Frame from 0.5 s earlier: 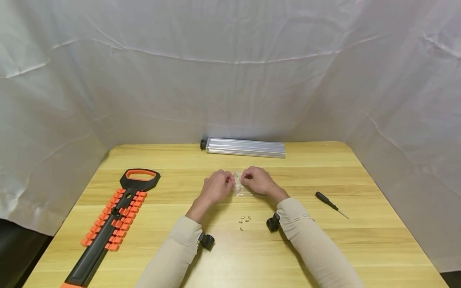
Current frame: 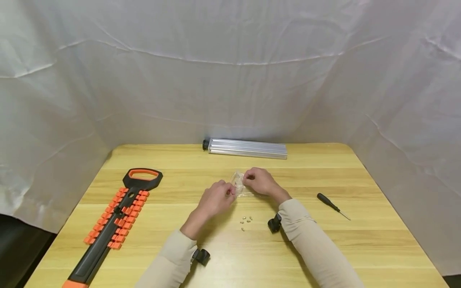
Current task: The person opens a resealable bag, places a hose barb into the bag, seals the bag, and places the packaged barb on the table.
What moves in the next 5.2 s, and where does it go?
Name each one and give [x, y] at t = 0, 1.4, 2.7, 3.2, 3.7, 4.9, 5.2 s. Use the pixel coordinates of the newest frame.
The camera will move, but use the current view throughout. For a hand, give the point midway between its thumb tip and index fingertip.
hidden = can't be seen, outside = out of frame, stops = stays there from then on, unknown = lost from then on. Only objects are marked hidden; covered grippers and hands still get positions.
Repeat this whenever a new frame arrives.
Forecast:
small metal hose barb: [241, 222] [242, 222] [234, 186] hidden hidden hidden hidden
left hand: [236, 195] [244, 223] [236, 187] [236, 180] [236, 183] [245, 215] [246, 219]

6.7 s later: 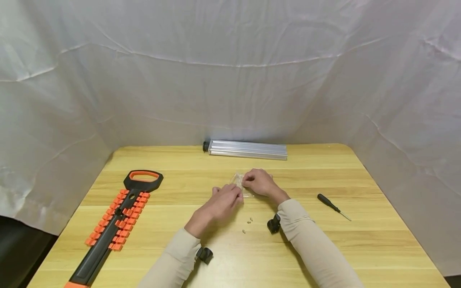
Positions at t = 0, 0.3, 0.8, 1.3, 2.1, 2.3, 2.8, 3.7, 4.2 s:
small metal hose barb: [244, 231] [244, 231] [244, 231] [244, 231] [244, 231] [244, 231] [245, 231] [238, 200] [236, 186]
left hand: [242, 200] [239, 186] [236, 182] [236, 184] [245, 212] [244, 225] [246, 232] [240, 204] [236, 186]

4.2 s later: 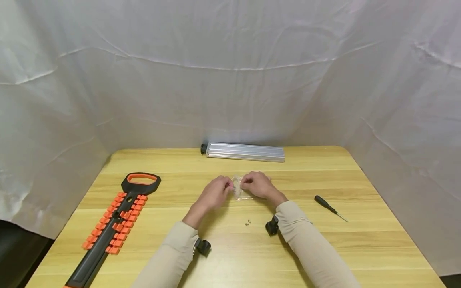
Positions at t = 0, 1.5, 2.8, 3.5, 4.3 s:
small metal hose barb: [246, 224] [246, 224] [248, 223] [234, 193] hidden
left hand: [234, 188] [241, 205] [247, 224] [235, 194] [234, 187]

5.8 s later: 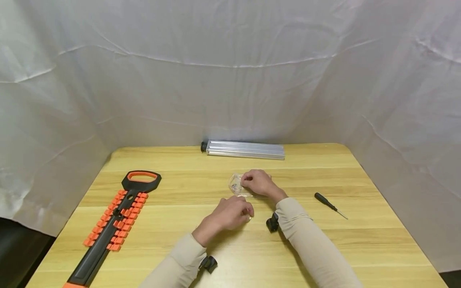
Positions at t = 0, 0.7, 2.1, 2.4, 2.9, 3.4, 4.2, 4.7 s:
left hand: [252, 217] [250, 221] [235, 183] [235, 183] [238, 190] [235, 191] [231, 190] [228, 183]
right hand: [243, 183] [243, 183] [243, 184] [243, 183] [243, 184] [249, 182] [264, 179] [270, 184]

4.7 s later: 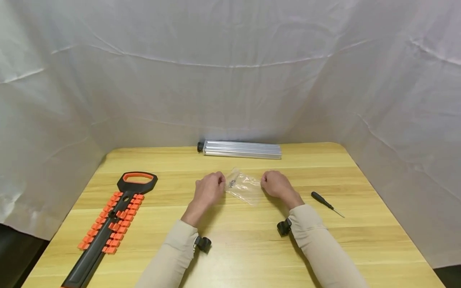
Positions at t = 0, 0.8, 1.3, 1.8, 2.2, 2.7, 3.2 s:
clear resealable plastic bag: [243, 187] [240, 195] [240, 195] [240, 192] [239, 183] [239, 179] [243, 178]
left hand: [225, 183] [231, 174] [231, 172] [230, 167] [229, 161] stops
right hand: [267, 184] [261, 211] [261, 212] [258, 210] [254, 204] [255, 200] [258, 174]

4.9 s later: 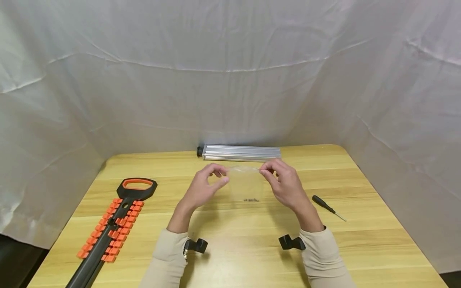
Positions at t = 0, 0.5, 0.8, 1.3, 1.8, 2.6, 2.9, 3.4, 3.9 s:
clear resealable plastic bag: [246, 186] [244, 188] [242, 188] [241, 190] stops
left hand: [230, 176] [230, 175] [230, 175] [232, 177] [235, 180] stops
right hand: [263, 172] [259, 173] [257, 175] [253, 177] [250, 179] [244, 182] [244, 182] [251, 178] [249, 182]

